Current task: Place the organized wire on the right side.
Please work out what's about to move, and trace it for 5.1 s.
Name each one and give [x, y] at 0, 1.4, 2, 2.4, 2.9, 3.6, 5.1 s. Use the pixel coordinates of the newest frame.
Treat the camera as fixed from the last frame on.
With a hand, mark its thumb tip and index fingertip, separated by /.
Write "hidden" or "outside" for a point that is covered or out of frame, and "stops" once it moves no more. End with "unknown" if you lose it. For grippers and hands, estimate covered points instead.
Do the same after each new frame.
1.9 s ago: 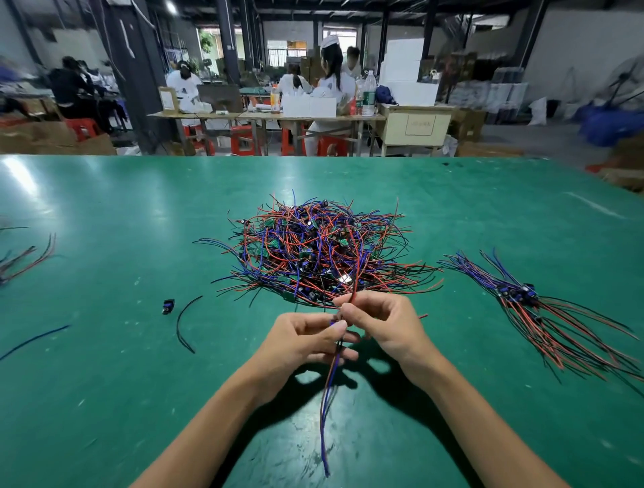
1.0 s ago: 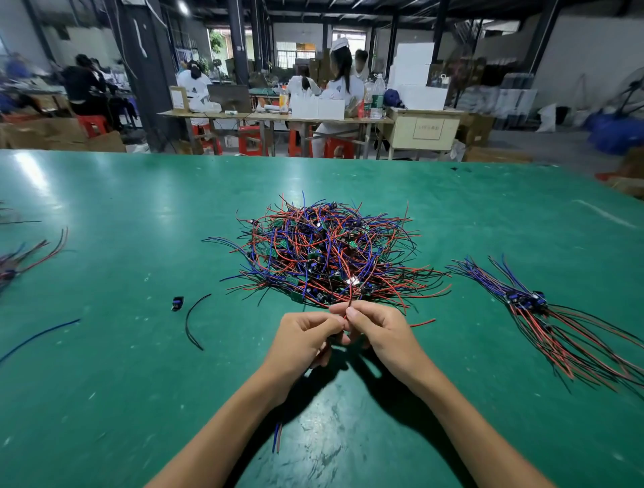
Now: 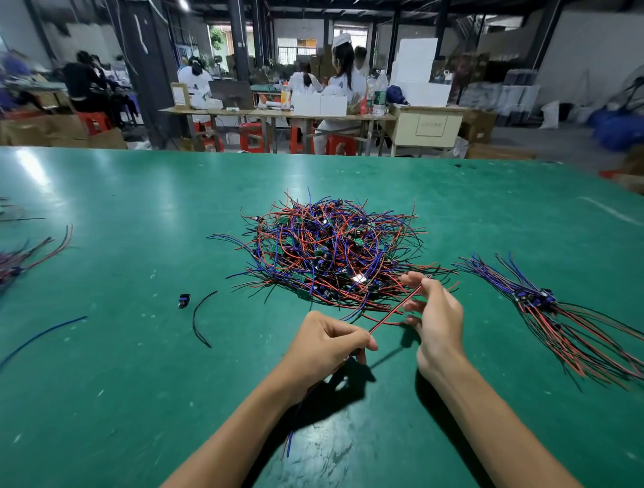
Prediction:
small circuit module with red, black and blue wires: [353, 348] [354, 296] [357, 325] [345, 334] [347, 336] [352, 347] [382, 282]
left hand: [369, 338]/[377, 350] [337, 289]/[341, 291] [354, 304]/[368, 313] [354, 322]/[361, 322] [355, 321]/[353, 345] [362, 333]/[372, 349] [318, 285]/[318, 303]
right hand: [423, 285]/[406, 276] [372, 286]/[363, 288] [362, 303]/[361, 315] [353, 305]/[340, 304] [356, 305]/[343, 313] [412, 286]/[397, 282] [412, 268]/[409, 274]

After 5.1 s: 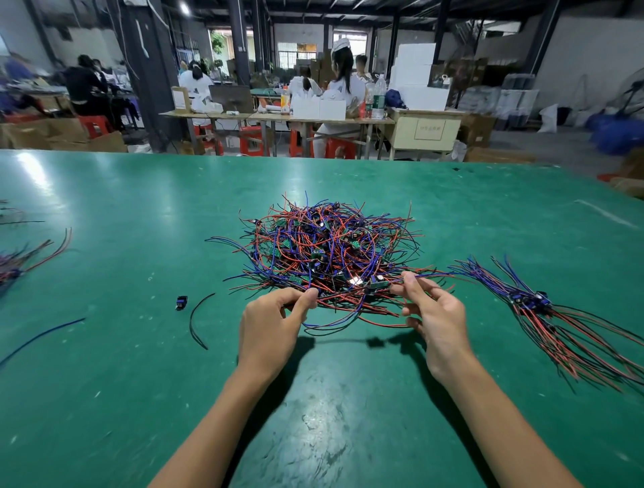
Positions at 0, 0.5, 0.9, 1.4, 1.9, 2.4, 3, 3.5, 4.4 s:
small circuit module with red, black and blue wires: [376, 285] [377, 281] [389, 299] [493, 279] [522, 299] hidden hidden hidden hidden
small circuit module with red, black and blue wires: hidden hidden hidden hidden [353, 311] [386, 325] [359, 302] [355, 312] [366, 330]
left hand: [314, 287]/[313, 306] [314, 288]/[310, 309] [325, 297]/[317, 307] [307, 289]/[313, 311] [329, 321]/[328, 322] [361, 342]/[356, 315] [357, 314]/[357, 306] [343, 316]/[349, 306] [351, 319]/[359, 333]
right hand: [406, 271]/[404, 277] [407, 271]/[404, 279] [412, 274]/[408, 280] [469, 241]/[450, 251] [451, 275]/[459, 267] [388, 283]/[375, 284] [392, 276]/[370, 288] [366, 297]/[353, 293] [370, 293]/[362, 287]

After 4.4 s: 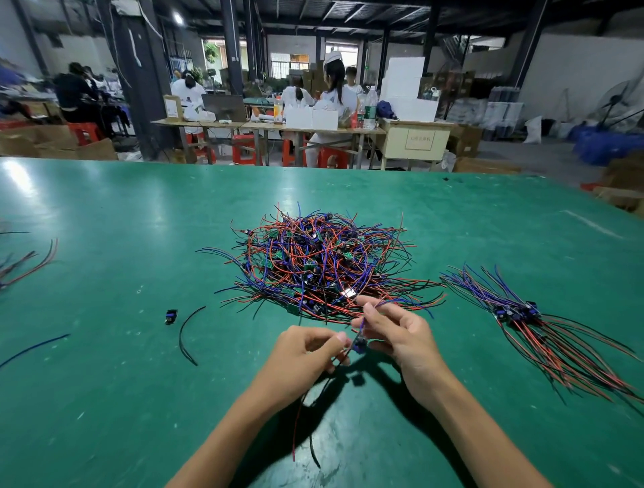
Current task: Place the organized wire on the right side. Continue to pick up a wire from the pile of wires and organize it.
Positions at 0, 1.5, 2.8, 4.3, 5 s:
small circuit module with red, black and blue wires: [359, 344] [344, 368] [344, 352] [343, 379] [331, 327]
left hand: [344, 333]/[352, 347] [350, 345]/[356, 335] [347, 333]/[356, 330] [361, 366]/[362, 371] [329, 310]/[331, 311]
right hand: [363, 306]/[355, 300] [348, 319]/[329, 328] [353, 312]/[336, 314] [407, 298]/[393, 290] [321, 365]/[324, 350]

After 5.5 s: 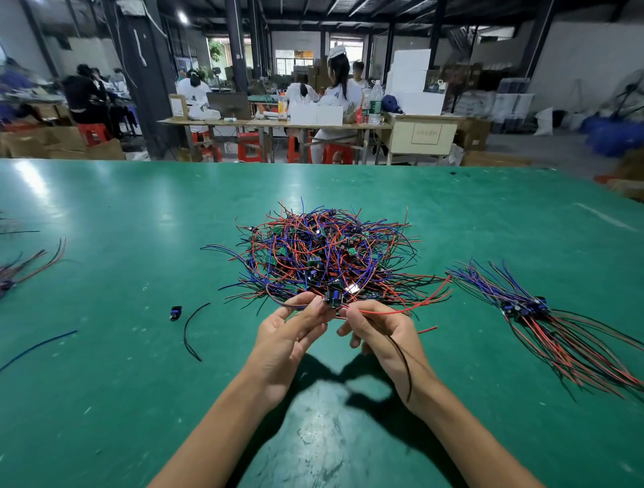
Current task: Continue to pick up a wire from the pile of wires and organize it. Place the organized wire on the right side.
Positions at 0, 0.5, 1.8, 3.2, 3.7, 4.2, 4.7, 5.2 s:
small circuit module with red, black and blue wires: [335, 300] [333, 302] [345, 343] [338, 371] [331, 367] [350, 322] [357, 318] [362, 315]
left hand: [319, 301]/[314, 293] [319, 301]/[305, 293] [352, 326]/[363, 325] [358, 352]/[353, 364] [357, 347]/[357, 354] [340, 337]/[343, 322] [326, 311]/[333, 312] [329, 308]/[329, 304]
right hand: [344, 310]/[339, 314] [350, 306]/[337, 309] [344, 326]/[338, 319] [369, 309]/[354, 313] [383, 291]/[359, 301] [370, 300]/[354, 303] [378, 292]/[369, 305] [385, 289]/[375, 304]

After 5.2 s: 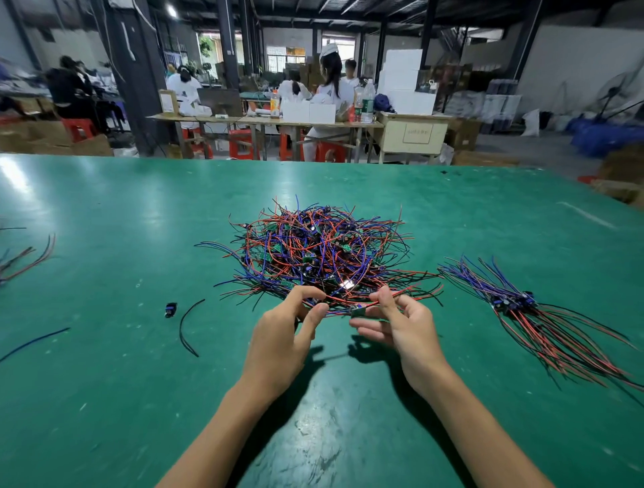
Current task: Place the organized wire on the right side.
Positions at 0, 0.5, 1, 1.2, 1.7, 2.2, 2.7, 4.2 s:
small circuit module with red, black and blue wires: [357, 310] [511, 294] hidden hidden hidden hidden hidden hidden
small circuit module with red, black and blue wires: hidden hidden hidden [346, 287] [348, 292] [364, 278] [371, 281] [364, 288]
left hand: [325, 303]/[325, 299] [214, 313]/[197, 302] [194, 322]/[198, 305] [240, 303]/[246, 287] [319, 316]/[317, 280] [311, 305]/[311, 283] [325, 327]/[324, 286] [311, 319]/[318, 308]
right hand: [380, 284]/[369, 300] [512, 282]/[498, 278] [417, 273]/[411, 266] [350, 282]/[349, 300] [336, 297]/[338, 305] [364, 275]/[367, 289] [367, 285]/[370, 271] [383, 279]/[382, 277]

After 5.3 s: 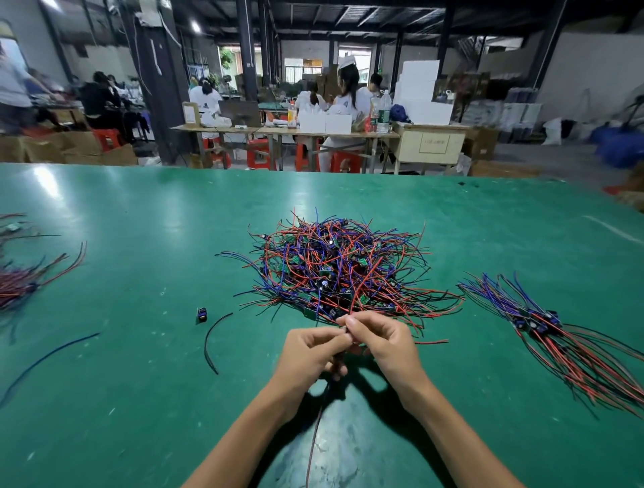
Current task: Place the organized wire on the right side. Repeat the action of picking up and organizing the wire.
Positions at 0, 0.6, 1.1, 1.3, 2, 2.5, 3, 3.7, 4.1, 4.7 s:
small circuit module with red, black and blue wires: [340, 357] [345, 369] [347, 392] [347, 356] [348, 317] [353, 354] [351, 361] [352, 378] [351, 379] [379, 324]
left hand: [350, 336]/[358, 341] [362, 348]/[362, 361] [377, 369]/[371, 380] [363, 335]/[371, 336] [342, 312]/[345, 307] [353, 322]/[370, 346] [357, 340]/[369, 347] [365, 364]/[373, 375] [363, 360]/[371, 372] [349, 338]/[354, 342]
right hand: [348, 318]/[338, 323] [365, 317]/[346, 318] [402, 309]/[392, 313] [390, 298]/[373, 309] [358, 306]/[355, 315] [349, 333]/[354, 345] [359, 312]/[349, 318] [386, 311]/[370, 314] [397, 298]/[379, 304] [403, 292]/[392, 294]

